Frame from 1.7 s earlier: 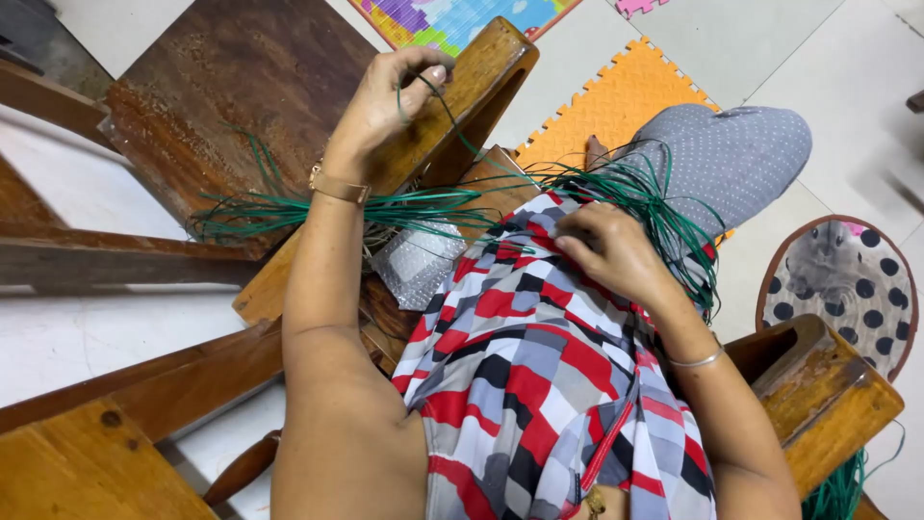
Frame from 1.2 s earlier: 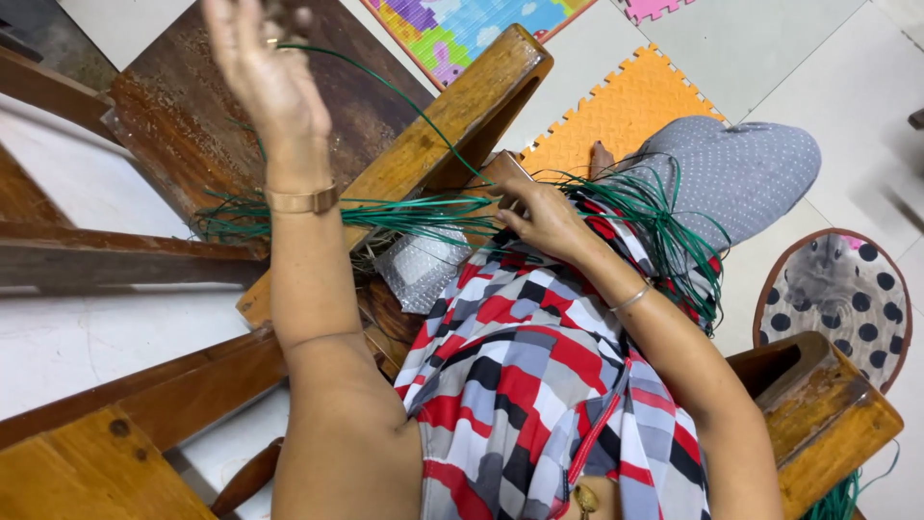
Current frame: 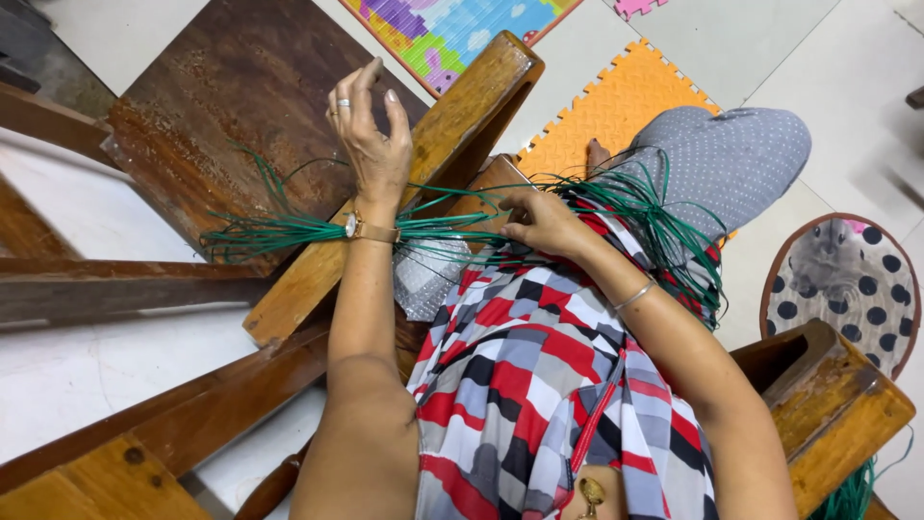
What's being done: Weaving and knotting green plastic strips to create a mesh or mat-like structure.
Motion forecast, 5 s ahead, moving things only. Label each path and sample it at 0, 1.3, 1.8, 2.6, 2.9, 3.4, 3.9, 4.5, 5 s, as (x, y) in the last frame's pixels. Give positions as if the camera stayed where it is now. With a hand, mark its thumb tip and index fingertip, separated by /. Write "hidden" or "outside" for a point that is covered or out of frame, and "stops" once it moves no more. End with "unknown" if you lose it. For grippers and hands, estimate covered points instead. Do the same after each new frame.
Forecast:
green plastic strip weaving: (650, 214) (650, 214) (650, 214) (637, 232) (633, 229) (627, 228) (643, 219) stops
single green plastic strip: (448, 191) (852, 97) outside (670, 180) (667, 178) (650, 172) (683, 177) (718, 224) (729, 225)
left hand: (386, 93)/(380, 63) (418, 68)/(418, 35) (725, 193)/(749, 173) (657, 220)/(647, 219) (650, 224)/(645, 225) (637, 230)/(636, 227) (662, 219)/(660, 217) stops
right hand: (500, 229)/(497, 210) outside (718, 215)/(720, 205) (665, 232)/(664, 224) (666, 225)/(665, 215) (661, 232)/(667, 218) (669, 233)/(685, 205) (674, 239)/(682, 202) (667, 217)/(671, 207)

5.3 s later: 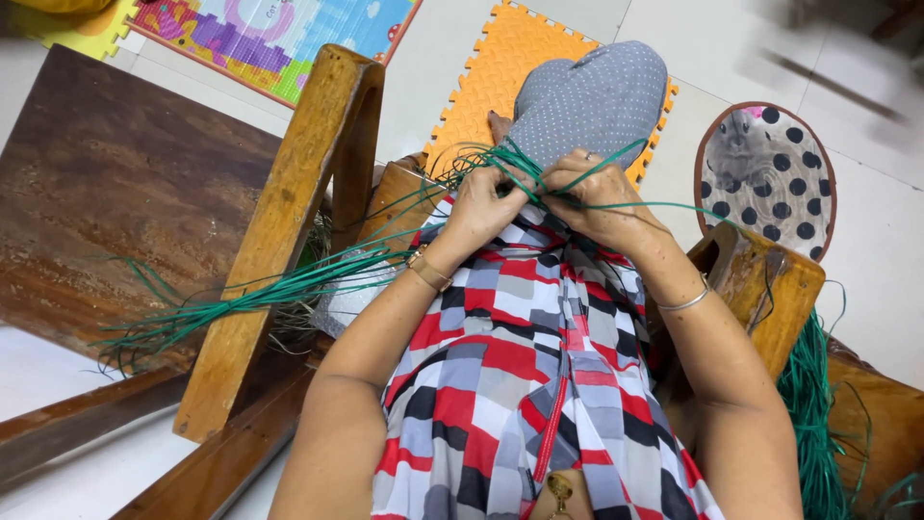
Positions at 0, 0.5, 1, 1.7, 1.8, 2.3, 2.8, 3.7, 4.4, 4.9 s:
green plastic strip weaving: (537, 194) (545, 198) (542, 197) (552, 201) (554, 202) (551, 205) (551, 205) (555, 215) (548, 207) (550, 199)
single green plastic strip: (606, 204) (601, 180) (596, 203) (601, 195) (601, 189) (599, 174) (591, 184) (593, 186) (577, 133) (595, 141)
left hand: (534, 183)/(533, 178) (530, 192)/(527, 191) (523, 187)/(523, 191) (530, 199)/(522, 197) (535, 202)/(526, 199) (531, 194)/(526, 196) (525, 192)/(524, 192) (535, 185)/(524, 192) (532, 173)/(519, 186) (540, 173)/(519, 185)
right hand: (539, 199)/(541, 198) (536, 182)/(536, 174) (542, 192)/(538, 193) (541, 188)/(540, 189) (538, 185)/(534, 184) (535, 182)/(538, 173) (535, 187)/(538, 183) (559, 181)/(562, 184) (525, 245)/(545, 223) (587, 183)/(587, 192)

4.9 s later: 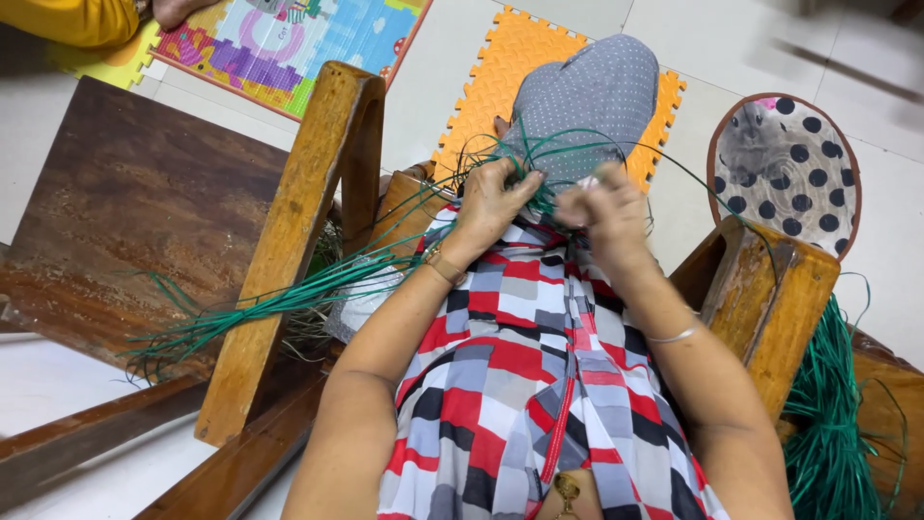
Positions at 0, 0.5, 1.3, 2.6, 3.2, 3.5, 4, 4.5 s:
green plastic strip weaving: (540, 199) (558, 209) (539, 200) (545, 196) (546, 198) (542, 199) (535, 189) (546, 192)
left hand: (539, 175)/(520, 189) (541, 174)/(513, 194) (510, 80)/(507, 68) (533, 189)/(539, 183) (532, 188)/(537, 185) (523, 187)/(526, 185) (422, 127)/(402, 147) (439, 267)/(439, 254)

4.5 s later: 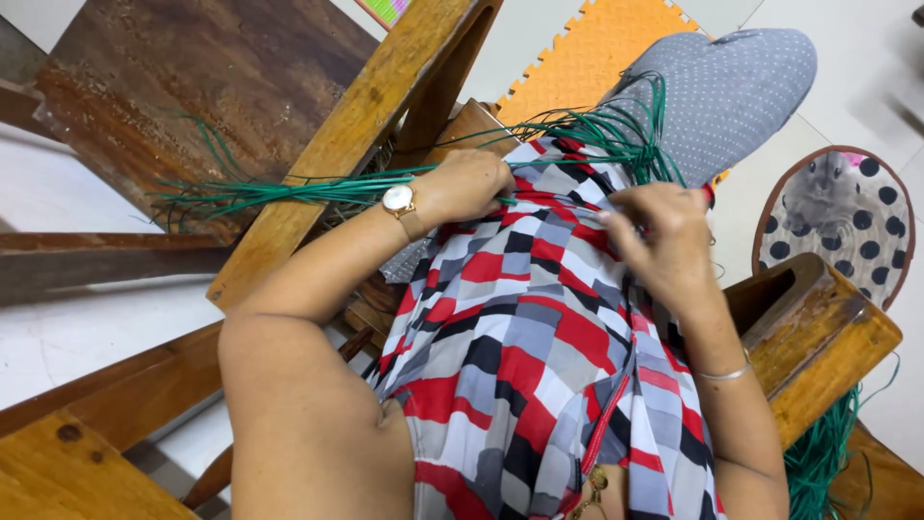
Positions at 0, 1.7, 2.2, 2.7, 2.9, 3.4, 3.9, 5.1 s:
green plastic strip weaving: (638, 152) (638, 152) (638, 152) (638, 152) (638, 152) (650, 167) (648, 175) (648, 183)
single green plastic strip: hidden hidden (923, 138) (666, 84) (608, 72) (656, 130) (666, 159) (854, 151)
left hand: (501, 210)/(504, 196) (451, 159)/(440, 160) outside outside (528, 25)/(513, 25) (643, 159)/(637, 157) (627, 165)/(626, 164) (628, 166)/(630, 167)

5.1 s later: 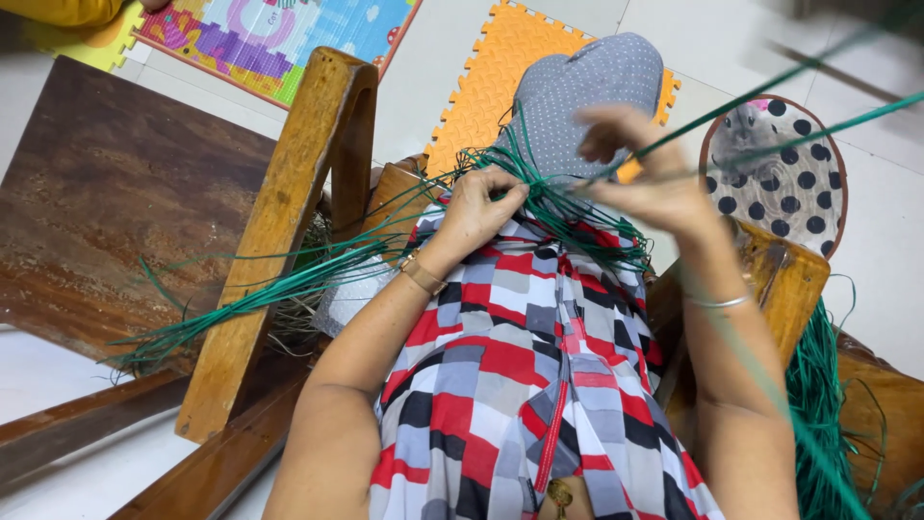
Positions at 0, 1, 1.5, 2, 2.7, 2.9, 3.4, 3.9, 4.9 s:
single green plastic strip: (693, 127) (616, 237) (604, 235) (614, 211) (605, 237) (614, 224) (589, 229) (582, 220) (566, 166)
left hand: (525, 188)/(529, 187) (523, 187)/(527, 188) (535, 201)/(530, 196) (549, 174)/(543, 168) (540, 192)/(532, 189) (543, 190)/(533, 191) (529, 169)/(531, 172) (540, 173)/(534, 183) (541, 170)/(513, 193)
right hand: (575, 187)/(577, 120) (536, 193)/(534, 191) (537, 188)/(534, 186) (552, 164)/(550, 154) (543, 175)/(536, 176) (555, 170)/(551, 170) (544, 204)/(560, 205) (534, 210)/(535, 212) (760, 172)/(877, 136)

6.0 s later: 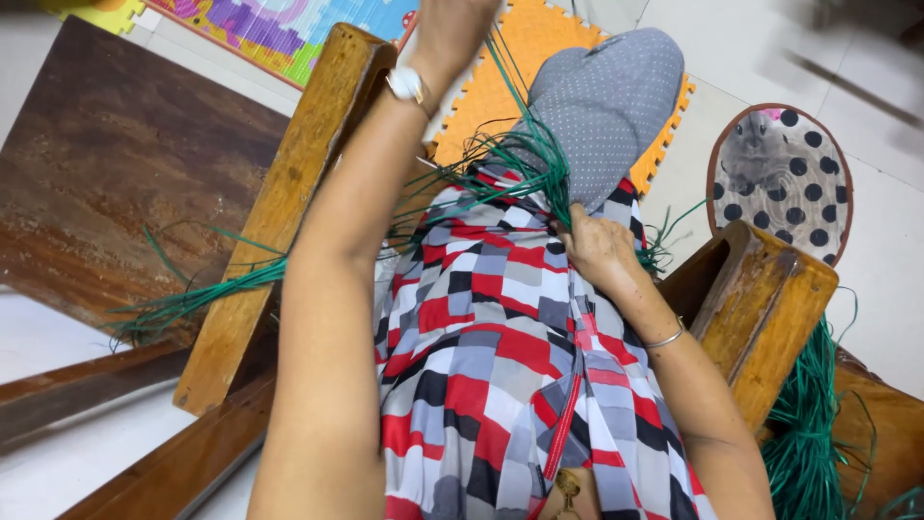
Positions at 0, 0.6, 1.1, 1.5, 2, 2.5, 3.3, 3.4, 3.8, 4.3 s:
single green plastic strip: hidden hidden hidden hidden (409, 215) (404, 216) (519, 146) (537, 135) (618, 86) (488, 135)
right hand: (556, 226)/(577, 222) (583, 208)/(594, 171) (577, 190)/(590, 168) (478, 238)/(481, 232) (453, 234)/(443, 221) (433, 229)/(429, 218) unknown

